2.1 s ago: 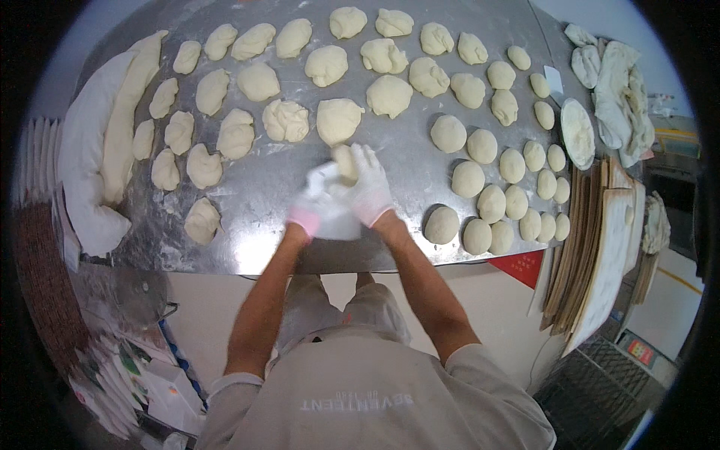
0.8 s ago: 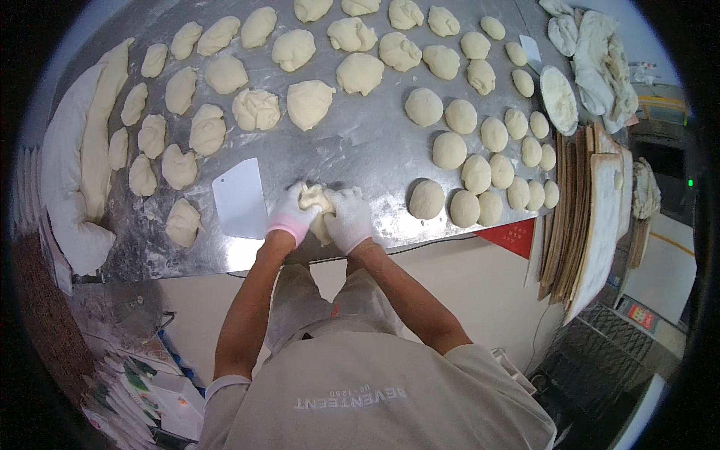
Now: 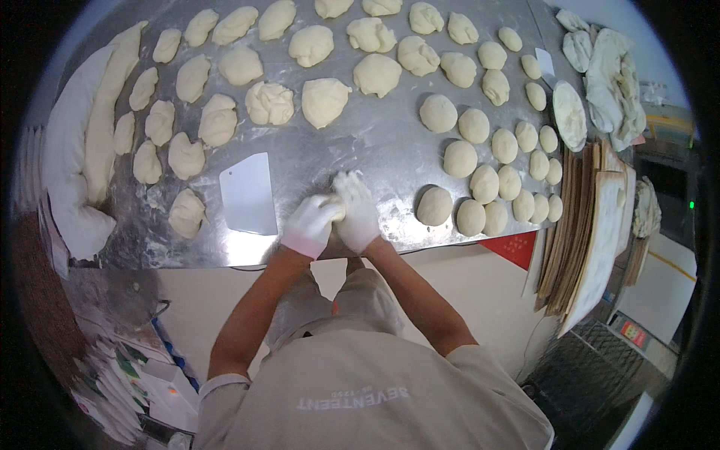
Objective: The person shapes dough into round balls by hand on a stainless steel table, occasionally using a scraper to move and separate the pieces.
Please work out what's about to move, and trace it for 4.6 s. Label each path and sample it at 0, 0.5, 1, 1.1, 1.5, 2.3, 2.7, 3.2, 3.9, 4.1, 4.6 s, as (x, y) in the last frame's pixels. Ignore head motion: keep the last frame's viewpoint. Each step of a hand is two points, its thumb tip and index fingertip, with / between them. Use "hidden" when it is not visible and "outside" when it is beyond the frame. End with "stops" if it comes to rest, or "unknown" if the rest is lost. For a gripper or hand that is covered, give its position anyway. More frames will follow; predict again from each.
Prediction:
white plastic dough scraper: (248, 195) (248, 195) (248, 195) (248, 195) (248, 195) (248, 195) (248, 195) (248, 195) (248, 195) (248, 195) (272, 205)
pale dough piece: (338, 210) (320, 208) (342, 224) (339, 216) (339, 213) (333, 209) (347, 213) (351, 215) (361, 217) (362, 212) (355, 215)
left hand: (319, 216)/(316, 198) (294, 204)/(296, 193) (317, 229)/(321, 220) (319, 218)/(318, 210) (321, 213)/(315, 204) (309, 205)/(310, 196) (326, 217)/(323, 203) (329, 212)/(328, 204) (329, 217)/(326, 208) (263, 198)/(240, 184) (259, 213)/(246, 207)
right hand: (318, 211)/(317, 182) (307, 210)/(306, 182) (322, 221)/(312, 196) (322, 215)/(318, 189) (323, 217)/(325, 189) (311, 210)/(308, 182) (323, 217)/(316, 190) (336, 213)/(333, 187) (343, 215)/(342, 201) (339, 229)/(330, 214) (273, 243)/(273, 211)

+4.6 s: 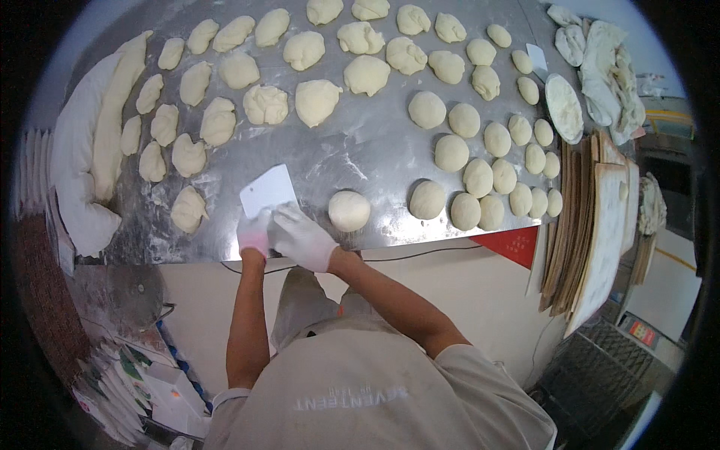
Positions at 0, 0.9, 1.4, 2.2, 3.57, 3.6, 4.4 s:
white plastic dough scraper: (269, 200) (299, 202) (193, 208) (199, 210) stops
pale dough piece: (349, 210) (409, 165) (410, 155) stops
pale dough piece: (188, 209) (188, 209) (198, 196) (315, 166) (281, 196) (277, 194) (300, 199)
left hand: (257, 208)/(245, 204) (272, 219)/(269, 211) (176, 225)/(177, 219) (232, 200)/(217, 179) (265, 207)/(265, 189) (266, 202)/(265, 186) (285, 200)/(282, 184)
right hand: (269, 237)/(269, 206) (389, 159)/(392, 145) (288, 189)/(293, 160) (301, 165)/(303, 154) (273, 185)/(271, 166) (272, 185)/(270, 165) (285, 197)/(281, 170)

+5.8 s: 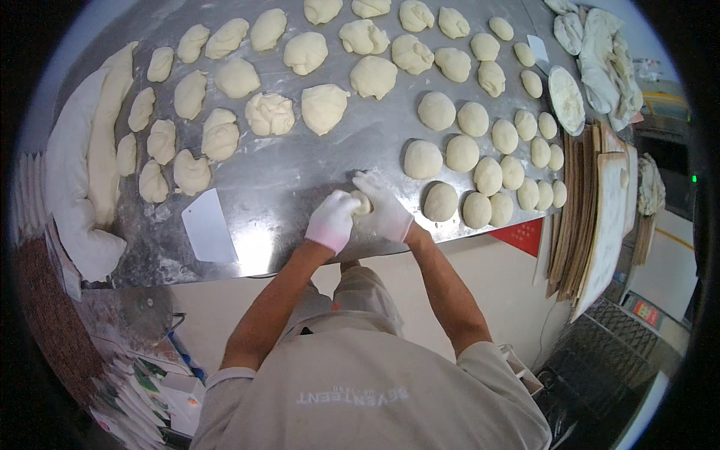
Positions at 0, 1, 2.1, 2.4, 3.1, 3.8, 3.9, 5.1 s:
white plastic dough scraper: (208, 227) (208, 227) (327, 199) (363, 210) (347, 137) (214, 227) stops
pale dough piece: (360, 205) (377, 200) (377, 208) (403, 211) stops
pale dough piece: (324, 108) (324, 108) (324, 108) (324, 108) (351, 86) (266, 168) (257, 207) (269, 192)
left hand: (337, 198)/(336, 190) (252, 209)/(237, 197) (300, 190)/(306, 187) (331, 194)/(328, 195) (316, 136)/(311, 131) (202, 218)/(185, 204) (237, 214)/(224, 195) (253, 194)/(250, 179)
right hand: (337, 213)/(335, 181) (354, 214)/(350, 204) (365, 209)/(379, 185) (375, 210)/(379, 192) (332, 88)/(332, 75) (248, 181)/(248, 167) (248, 223)/(241, 199) (257, 190)/(255, 161)

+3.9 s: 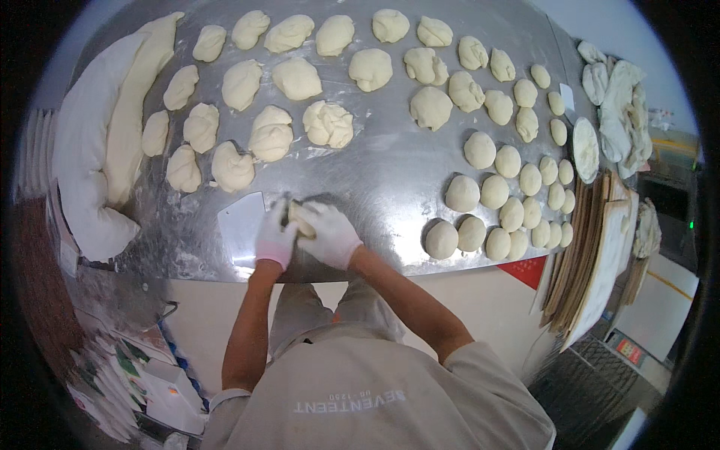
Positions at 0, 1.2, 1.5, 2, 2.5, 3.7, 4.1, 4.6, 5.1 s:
white plastic dough scraper: (243, 229) (243, 229) (243, 229) (243, 229) (243, 229) (243, 229) (243, 229) (243, 229) (287, 227)
pale dough piece: (300, 218) (314, 206) (324, 209) (347, 217) (353, 210) (387, 221) (384, 225) (398, 223) (379, 225)
left hand: (276, 222)/(263, 200) (296, 205)/(294, 188) (303, 205)/(304, 192) (320, 215)/(322, 197) (336, 213)/(335, 200) (373, 223)/(372, 209) (368, 219)/(367, 210) (305, 223)/(297, 212) (269, 237)/(241, 224)
right hand: (289, 233)/(284, 208) (302, 201)/(304, 171) (307, 209)/(310, 172) (320, 219)/(317, 189) (336, 214)/(339, 185) (364, 224)/(368, 195) (372, 225)/(367, 202) (378, 229)/(375, 216) (288, 273)/(288, 242)

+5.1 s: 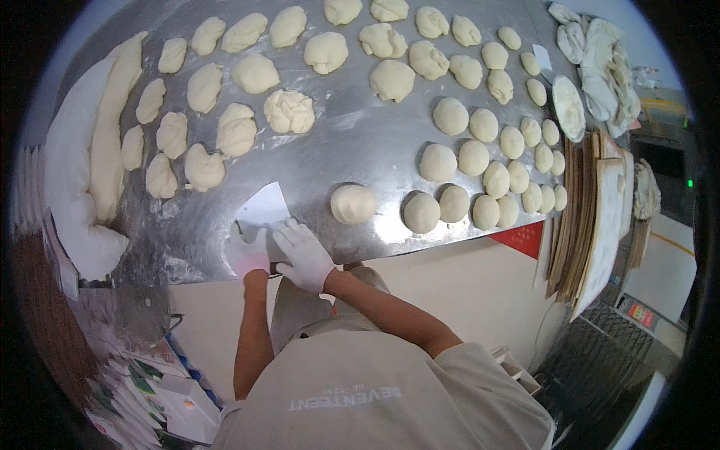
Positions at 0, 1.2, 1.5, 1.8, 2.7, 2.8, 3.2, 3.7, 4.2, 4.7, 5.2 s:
white plastic dough scraper: (264, 218) (264, 190) (261, 141) (305, 151) (240, 209) stops
pale dough piece: (353, 204) (411, 129) stops
pale dough piece: (289, 111) (289, 111) (289, 111) (358, 115) (339, 87) (310, 104) (384, 127) (315, 221) (298, 201) (309, 186) (315, 185)
left hand: (246, 230)/(219, 221) (243, 195)/(243, 188) (245, 137)/(244, 137) (279, 154)/(279, 156) (231, 226)/(222, 208) (238, 223)/(230, 206) (254, 220)/(250, 208) (290, 209)/(282, 188) (279, 203)/(275, 187) (282, 188)/(284, 177) (290, 184)/(287, 175)
right hand: (267, 263)/(263, 232) (387, 126)/(393, 111) (322, 120)/(334, 95) (333, 110)/(339, 94) (321, 96)/(316, 90) (297, 117)/(290, 111) (352, 136)/(351, 125) (304, 221)/(304, 192) (283, 212)/(282, 183) (287, 184)/(286, 160) (301, 182)/(296, 154)

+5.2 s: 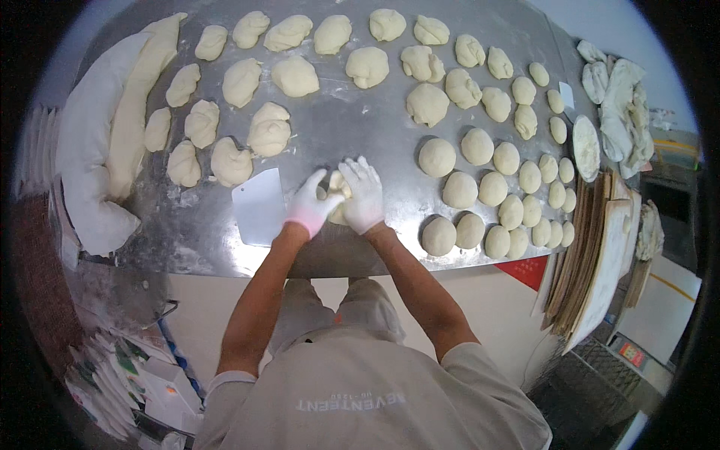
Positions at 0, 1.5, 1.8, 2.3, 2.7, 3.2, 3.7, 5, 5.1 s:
white plastic dough scraper: (259, 208) (259, 208) (259, 208) (259, 208) (259, 208) (259, 208) (276, 210) (227, 198) (190, 183)
pale dough piece: (339, 197) (374, 217) (374, 216) (393, 224) (392, 226) (392, 241) (410, 208) stops
left hand: (313, 193)/(312, 183) (348, 206)/(345, 198) (347, 207)/(344, 197) (368, 224)/(364, 212) (369, 227)/(369, 217) (368, 232)/(366, 224) (259, 220)/(229, 202) (212, 219)/(210, 211) (170, 194)/(171, 194)
right hand: (325, 193)/(323, 164) (351, 215)/(349, 186) (356, 211)/(358, 185) (359, 225)/(360, 200) (369, 225)/(366, 202) (374, 236)/(369, 218) (301, 259)/(295, 236) (384, 197)/(390, 179) (366, 197)/(373, 176)

